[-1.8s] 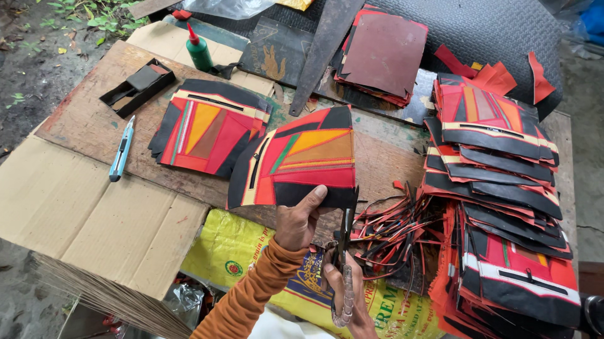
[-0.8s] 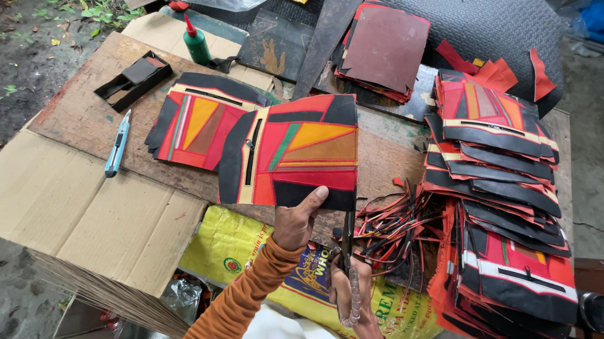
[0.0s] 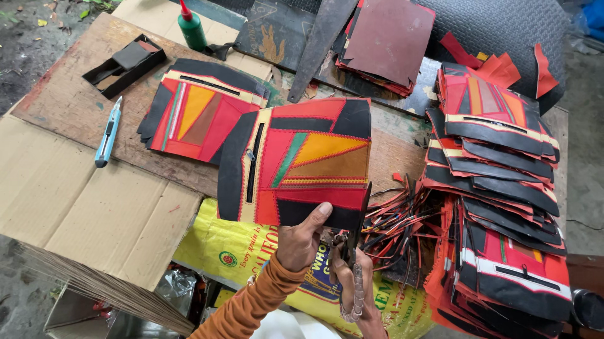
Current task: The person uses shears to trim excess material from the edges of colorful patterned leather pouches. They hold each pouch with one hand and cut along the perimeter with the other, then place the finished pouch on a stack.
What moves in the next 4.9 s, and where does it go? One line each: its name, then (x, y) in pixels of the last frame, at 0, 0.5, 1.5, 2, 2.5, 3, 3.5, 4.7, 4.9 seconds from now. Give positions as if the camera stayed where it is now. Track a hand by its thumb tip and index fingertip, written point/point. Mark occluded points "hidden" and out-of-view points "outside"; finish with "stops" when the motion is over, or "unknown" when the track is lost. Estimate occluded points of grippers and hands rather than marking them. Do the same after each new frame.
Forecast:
patchwork leather pouch with zipper: (296, 164) (299, 167) (302, 170) (309, 190) (313, 193) (316, 203) (316, 208) (323, 220) (325, 221)
large shears with wrapped handle: (352, 252) (353, 255) (349, 259) (365, 264) (367, 267) (373, 266) (371, 272) (385, 261) (385, 263)
left hand: (325, 223)/(330, 206) (328, 220)/(333, 219) (315, 217)/(324, 219) (327, 236)/(340, 240) (329, 239)/(347, 248) (331, 253)/(342, 244) (329, 252)/(345, 258) (331, 265)/(338, 248) (330, 265)/(338, 249)
right hand: (337, 255)/(332, 259) (339, 263)/(334, 269) (337, 267)/(332, 273) (349, 264)/(343, 267) (349, 268)/(348, 281) (343, 263)/(346, 261) (345, 265)/(342, 272) (365, 257)/(357, 250) (361, 255)/(352, 251)

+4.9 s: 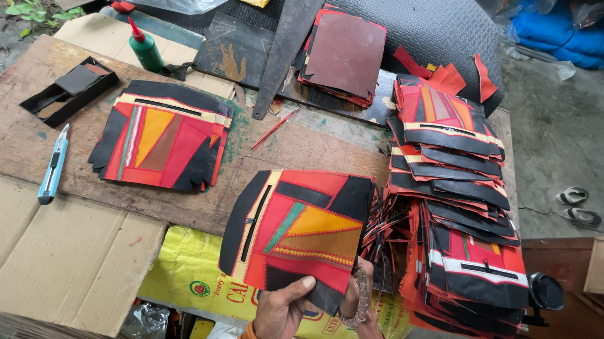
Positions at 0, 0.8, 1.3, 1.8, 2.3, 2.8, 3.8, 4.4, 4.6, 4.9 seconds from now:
patchwork leather pouch with zipper: (298, 235) (305, 241) (293, 212) (285, 197) (275, 170) (279, 175) (273, 170) (271, 186) (272, 190) (275, 192)
large shears with wrapped handle: (360, 271) (363, 275) (381, 227) (355, 228) (333, 279) (333, 267) (334, 272) (330, 278) (328, 283) (329, 285)
left hand: (307, 280)/(313, 262) (311, 285)/(318, 265) (264, 232)/(278, 214) (298, 227)/(299, 208) (300, 202)/(301, 183) (305, 207)/(302, 187) (305, 213)/(295, 190) (295, 235)/(299, 218) (297, 236)/(301, 220) (296, 244)/(289, 220)
right hand: (336, 266)/(328, 262) (333, 284)/(342, 264) (363, 236)/(358, 240) (334, 243)/(329, 244) (317, 292)/(312, 285) (318, 276)/(316, 277) (323, 283)/(318, 290) (316, 285)/(312, 286) (317, 291)/(313, 297) (317, 293)/(315, 303)

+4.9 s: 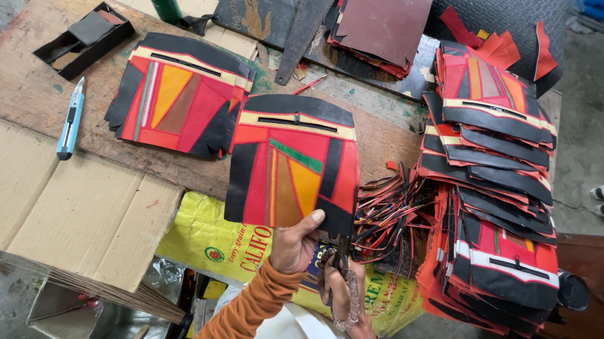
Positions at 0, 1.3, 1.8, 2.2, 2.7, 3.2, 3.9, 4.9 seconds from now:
patchwork leather pouch with zipper: (294, 164) (291, 182) (292, 187) (293, 188) (291, 195) (296, 199) (295, 198) (295, 215)
large shears with wrapped handle: (343, 262) (345, 275) (346, 279) (349, 281) (353, 282) (355, 287) stops
left hand: (313, 219)/(307, 194) (257, 200)/(266, 166) (258, 207)/(267, 176) (261, 209)/(270, 179) (258, 204)/(267, 174) (261, 207)/(272, 184) (260, 209)/(271, 182) (262, 208)/(273, 178)
right hand: (331, 268)/(327, 278) (336, 291)/(333, 274) (334, 277)/(331, 288) (334, 282)/(330, 289) (338, 278)/(332, 277) (336, 284)/(331, 269) (336, 273)/(334, 287) (340, 267)/(335, 261)

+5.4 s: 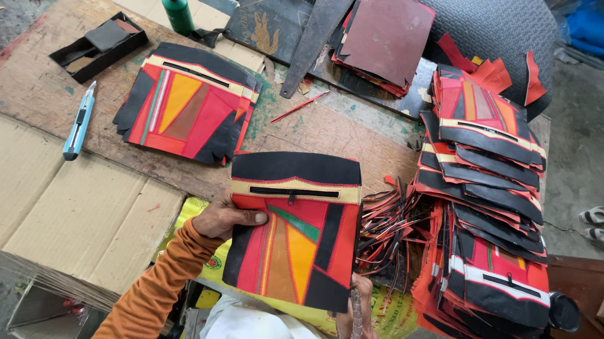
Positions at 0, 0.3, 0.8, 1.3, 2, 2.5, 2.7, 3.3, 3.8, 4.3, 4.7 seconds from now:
patchwork leather pouch with zipper: (295, 228) (297, 228) (295, 238) (297, 238) (299, 253) (290, 254) (295, 247) (301, 207) (296, 179) (300, 180) (297, 196)
large shears with wrapped handle: (354, 299) (357, 300) (358, 300) (358, 299) (362, 295) (383, 255) (396, 233) (379, 236) (379, 253) (353, 291) (367, 286)
left hand: (262, 219)/(274, 193) (262, 219)/(276, 197) (265, 222)/(280, 202) (267, 224)/(280, 206) (268, 235)/(283, 209) (267, 234)/(283, 210) (276, 222)/(303, 198) (325, 297)/(335, 262) (329, 206)/(321, 190) (327, 208)/(330, 207) (317, 234)/(324, 230)
right hand: (336, 282)/(335, 292) (339, 282)/(334, 290) (336, 275)/(333, 274) (334, 276)/(333, 277) (342, 281)/(336, 278) (364, 257)/(349, 262) (395, 244)/(374, 250) (353, 245)/(352, 251) (347, 259)/(348, 261) (327, 297)/(330, 303) (346, 292)/(340, 298)

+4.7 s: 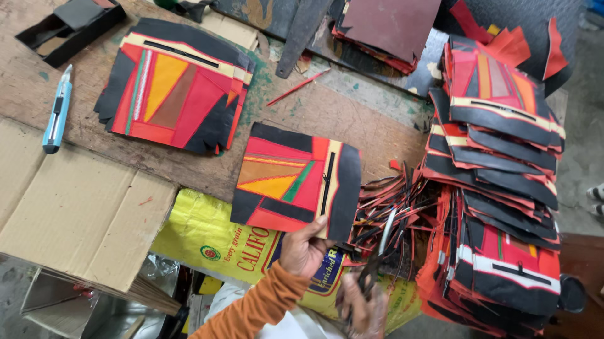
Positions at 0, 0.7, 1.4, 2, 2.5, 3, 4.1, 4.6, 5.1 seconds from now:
patchwork leather pouch with zipper: (297, 181) (298, 222) (302, 177) (302, 177) (304, 175) (307, 174) stops
large shears with wrapped handle: (370, 270) (403, 199) (396, 225) (394, 227) (393, 234) (352, 279) (352, 272) stops
left hand: (318, 219)/(326, 215) (318, 272)/(315, 256) (335, 206)/(342, 202) (332, 208)/(334, 195) (334, 210)/(341, 206) (338, 206)/(341, 198) (343, 210)/(345, 203) (346, 214)/(349, 209) (345, 214)/(347, 209)
right hand: (348, 277)/(342, 283) (378, 213)/(375, 203) (369, 232)/(363, 224) (368, 238)/(361, 230) (368, 239)/(360, 245) (339, 283)/(333, 283) (339, 272)/(336, 273) (344, 277)/(337, 277) (344, 275)/(337, 278)

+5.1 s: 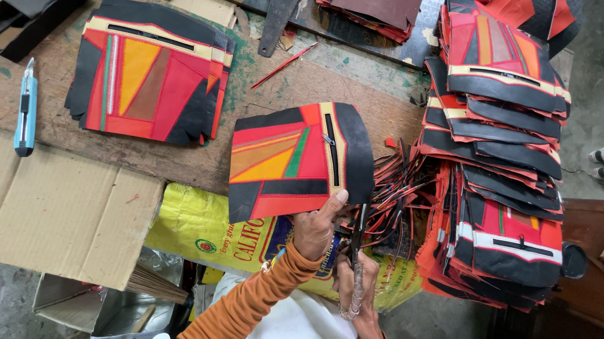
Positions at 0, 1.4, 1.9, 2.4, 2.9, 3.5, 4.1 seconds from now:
left hand: (341, 196)/(343, 190) (337, 204)/(336, 204) (339, 209)/(340, 200) (337, 207)/(338, 200) (335, 213)/(338, 206) (333, 205)/(339, 203) (329, 205)/(339, 210)

